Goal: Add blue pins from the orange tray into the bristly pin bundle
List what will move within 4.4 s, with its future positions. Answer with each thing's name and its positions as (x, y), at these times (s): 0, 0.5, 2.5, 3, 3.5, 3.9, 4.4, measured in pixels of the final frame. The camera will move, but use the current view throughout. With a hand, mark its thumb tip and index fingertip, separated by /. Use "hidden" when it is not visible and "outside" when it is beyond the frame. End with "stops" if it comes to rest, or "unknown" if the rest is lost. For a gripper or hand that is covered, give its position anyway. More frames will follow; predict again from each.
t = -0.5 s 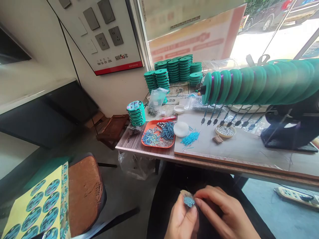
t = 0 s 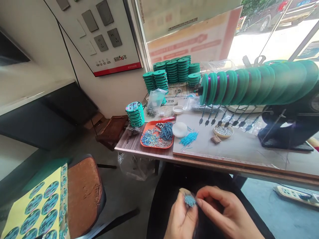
light-blue tipped pin bundle: (190, 200) (180, 192) (128, 136) (126, 139) (167, 191) (167, 193) (168, 196)
dark bristly pin bundle: (136, 130) (136, 130) (136, 130) (133, 134) (176, 186) stops
left hand: (193, 203)/(190, 194) (189, 194)/(186, 202) (129, 140)/(131, 138) (138, 141)/(134, 143) (182, 188)/(182, 192) (185, 189)/(180, 202) (185, 190)/(181, 203)
right hand: (197, 199)/(196, 207) (203, 206)/(200, 206) unknown

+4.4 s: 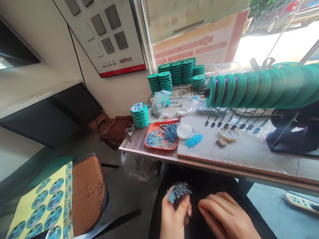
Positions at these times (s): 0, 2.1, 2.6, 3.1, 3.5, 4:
light-blue tipped pin bundle: (171, 197) (144, 123) (154, 143) (171, 179) (179, 195) (182, 198)
dark bristly pin bundle: (181, 190) (157, 124) (162, 122) stops
left hand: (190, 192)/(185, 205) (150, 124)/(150, 125) (160, 135)/(160, 134) (185, 179)/(182, 177) (192, 196)/(190, 195) (194, 197)/(192, 197)

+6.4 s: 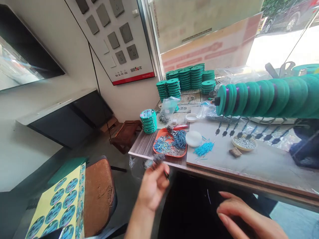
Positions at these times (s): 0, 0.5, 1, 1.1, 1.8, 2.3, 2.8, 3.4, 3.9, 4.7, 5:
light-blue tipped pin bundle: (149, 164) (181, 199) (190, 219) (194, 226) (200, 234) (194, 229) (184, 217) (138, 160) (167, 163) (194, 196) (194, 195)
dark bristly pin bundle: (159, 159) (189, 191) (194, 204) (198, 208) (202, 213) (198, 210) (191, 210) (145, 152) (152, 135) stops
left hand: (165, 163)/(162, 168) (196, 196)/(200, 198) (196, 210)/(185, 195) (194, 214)/(196, 203) (201, 216)/(201, 204) (204, 217)/(193, 202) (206, 205)/(205, 210) (153, 156)/(151, 159) (168, 166)/(167, 167) (201, 198)/(196, 206) (202, 198)/(195, 206)

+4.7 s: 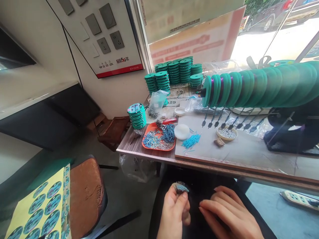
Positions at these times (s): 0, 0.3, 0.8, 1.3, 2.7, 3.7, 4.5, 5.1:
light-blue tipped pin bundle: (181, 189) (181, 188) (182, 189) (183, 190) (148, 186) (176, 178) (176, 181) (174, 189)
left hand: (188, 190)/(183, 198) (188, 190)/(183, 198) (188, 190)/(184, 198) (189, 191)/(186, 199) (162, 184)/(167, 194) (191, 178)/(187, 182) (192, 181)/(187, 185) (187, 189)/(180, 184)
right hand: (205, 208)/(203, 208) (204, 207)/(201, 207) (205, 206)/(201, 208) (205, 204)/(202, 207) (211, 211)/(217, 231) (211, 198)/(208, 205) (210, 200)/(206, 205) (218, 201)/(211, 204)

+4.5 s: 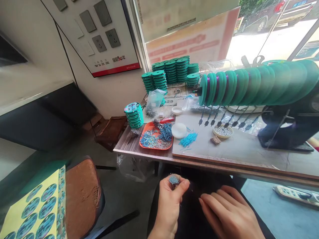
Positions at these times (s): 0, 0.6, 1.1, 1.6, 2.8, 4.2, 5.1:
light-blue tipped pin bundle: (174, 180) (172, 188) (179, 194) (183, 193) (177, 190) (171, 191) (175, 189)
left hand: (189, 179)/(184, 184) (184, 187)/(178, 183) (190, 203)/(189, 198) (186, 199)/(183, 193) (185, 194)/(184, 197) (191, 195)/(191, 200) (194, 193)/(191, 189)
right hand: (207, 198)/(203, 203) (215, 199)/(208, 202) (208, 203)/(203, 205) (201, 201)/(202, 211) (203, 201)/(201, 207) (206, 201)/(201, 205) (200, 198)/(196, 200)

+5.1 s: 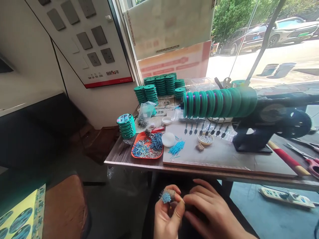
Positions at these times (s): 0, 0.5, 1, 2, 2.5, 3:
light-blue tipped pin bundle: (166, 197) (173, 197) (179, 196) hidden hidden hidden
right hand: (189, 204)/(186, 206) (217, 207)/(202, 202) (214, 193)/(212, 200) (246, 155)/(231, 155) (243, 166)/(230, 163) (228, 160)/(224, 162)

